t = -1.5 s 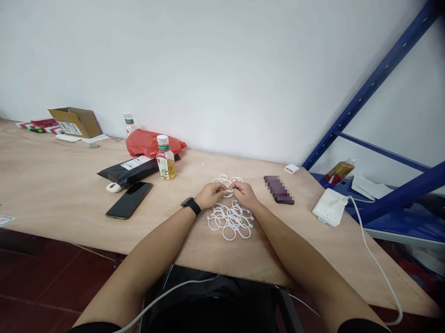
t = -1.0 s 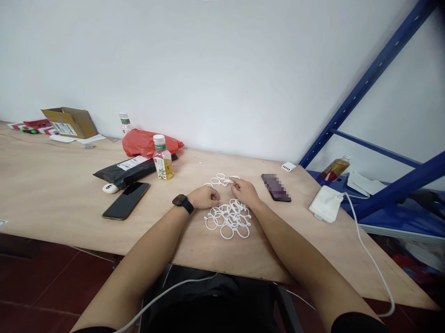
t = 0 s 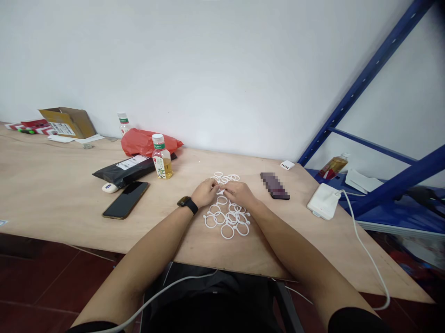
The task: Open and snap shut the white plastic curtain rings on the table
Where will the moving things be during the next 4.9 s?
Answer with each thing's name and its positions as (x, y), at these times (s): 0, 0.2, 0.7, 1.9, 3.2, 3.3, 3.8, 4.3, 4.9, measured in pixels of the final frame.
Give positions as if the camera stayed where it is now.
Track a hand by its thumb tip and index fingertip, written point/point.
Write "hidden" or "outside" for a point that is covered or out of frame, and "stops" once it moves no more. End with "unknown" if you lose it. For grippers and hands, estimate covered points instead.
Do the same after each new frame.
left hand: (218, 184)/(218, 188) (224, 186)/(224, 187) (224, 190)/(224, 191) (224, 188)/(225, 189) (221, 190)/(224, 189) (221, 190)/(224, 190) (216, 188)/(218, 191) (220, 192)/(223, 190) (227, 194)/(228, 192)
right hand: (225, 190)/(220, 190) (227, 187)/(226, 191) (225, 190)/(220, 185) (229, 188)/(221, 186) (225, 188)/(226, 189) (224, 188)/(225, 189) (221, 191)/(219, 191) (235, 191)/(227, 189) (230, 193)/(228, 194)

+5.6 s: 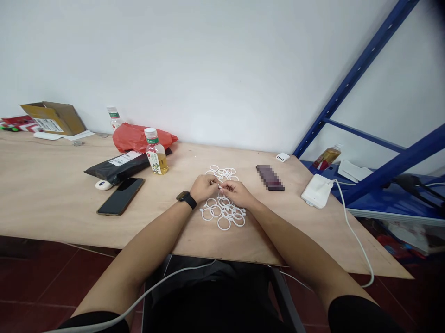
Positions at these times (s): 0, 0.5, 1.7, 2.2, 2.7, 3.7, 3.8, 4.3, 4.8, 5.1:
left hand: (216, 184)/(219, 187) (221, 193)/(224, 192) (216, 188)/(224, 181) (223, 186)/(226, 182) (221, 185)/(225, 184) (214, 179)/(221, 173) (212, 179)/(218, 174) (216, 196)/(219, 194) (217, 194)/(214, 196) (218, 192)/(225, 185)
right hand: (219, 189)/(218, 190) (232, 184)/(224, 180) (230, 188)/(226, 188) (226, 184)/(228, 189) (223, 186)/(228, 194) (225, 182)/(224, 181) (228, 183)/(229, 171) (223, 193)/(221, 191) (227, 193)/(224, 195) (227, 188)/(226, 189)

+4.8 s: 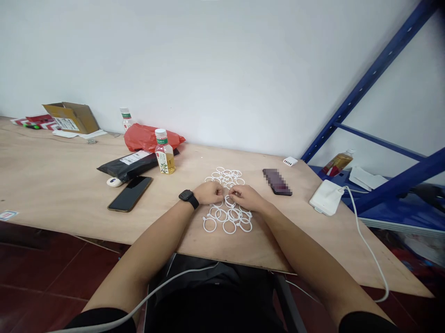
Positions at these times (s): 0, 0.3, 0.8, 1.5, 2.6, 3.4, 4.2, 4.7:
white plastic curtain ring: hidden hidden hidden hidden (218, 203) (218, 203) (220, 198) (230, 185)
left hand: (222, 196)/(220, 198) (224, 194)/(231, 187) (231, 193)/(237, 191) (227, 196)/(231, 195) (223, 186)/(227, 183) (223, 187)/(228, 188) (220, 193)/(217, 196) (225, 184)/(230, 179)
right hand: (232, 195)/(230, 197) (232, 190)/(232, 192) (232, 189)/(232, 189) (232, 189)/(230, 189) (232, 186)/(228, 188) (227, 191)/(227, 194) (222, 202)/(220, 197) (232, 184)/(233, 189)

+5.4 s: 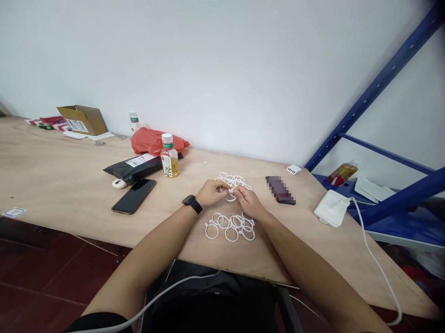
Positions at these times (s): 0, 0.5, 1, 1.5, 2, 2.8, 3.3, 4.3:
white plastic curtain ring: hidden hidden (247, 214) (251, 207) (234, 194) (228, 198) (240, 196) hidden
white plastic curtain ring: hidden hidden hidden hidden hidden hidden (242, 215) (238, 196)
left hand: (227, 191)/(231, 190) (228, 192)/(230, 191) (220, 184)/(226, 175) (226, 193)/(231, 192) (233, 191)/(235, 188) (224, 189)/(228, 192) (222, 186)/(227, 183) (235, 202)/(241, 198)
right hand: (234, 190)/(235, 197) (232, 192)/(233, 197) (234, 187)/(234, 185) (252, 207)/(246, 206) (237, 191)/(234, 192) (230, 196)/(228, 198) (244, 194)/(242, 194) (240, 193)/(238, 192)

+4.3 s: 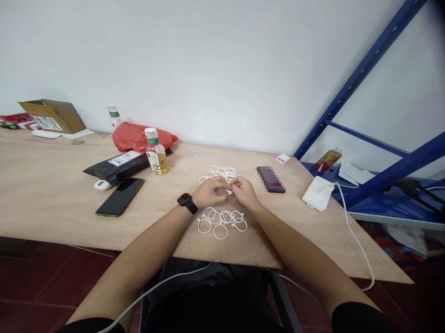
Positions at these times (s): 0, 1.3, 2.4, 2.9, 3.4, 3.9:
white plastic curtain ring: hidden hidden (232, 203) (227, 194) (229, 188) (231, 185)
left hand: (227, 195)/(233, 191) (218, 187)/(225, 185) (235, 208)/(234, 201) (230, 199)/(232, 196) (230, 187)/(230, 188) (225, 183)/(226, 183)
right hand: (231, 186)/(230, 185) (236, 180)/(234, 179) (235, 199)/(237, 200) (233, 195)/(232, 199) (231, 188)/(228, 186) (235, 186)/(232, 180)

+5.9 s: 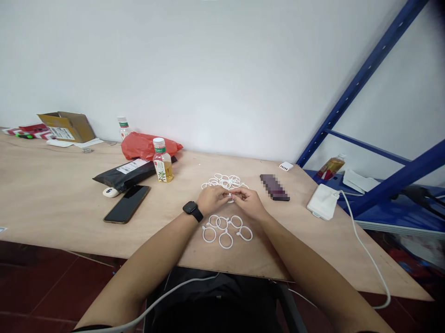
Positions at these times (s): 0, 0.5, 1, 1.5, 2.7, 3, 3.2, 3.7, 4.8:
white plastic curtain ring: (230, 198) (230, 199) (232, 198) (215, 185) hidden hidden hidden hidden hidden
white plastic curtain ring: (222, 223) (222, 223) (222, 223) (222, 223) (231, 199) (230, 200) (232, 199) (237, 194) hidden
white plastic curtain ring: (236, 221) (236, 221) (236, 221) (236, 221) (236, 221) (236, 221) (236, 221) (236, 221) (234, 195)
left hand: (232, 197)/(230, 197) (230, 199)/(230, 199) (233, 199)/(232, 198) (215, 183)/(217, 180) (231, 197)/(228, 201) (233, 198)/(228, 201) (234, 198)/(229, 202) (236, 199)/(233, 198) (230, 193)/(232, 194)
right hand: (231, 196)/(229, 193) (233, 199)/(232, 196) (235, 198)/(235, 196) (230, 200)/(227, 195) (231, 196)/(227, 191) (235, 197)/(226, 194) (237, 197)/(228, 195) (242, 191)/(233, 186) (234, 194)/(234, 195)

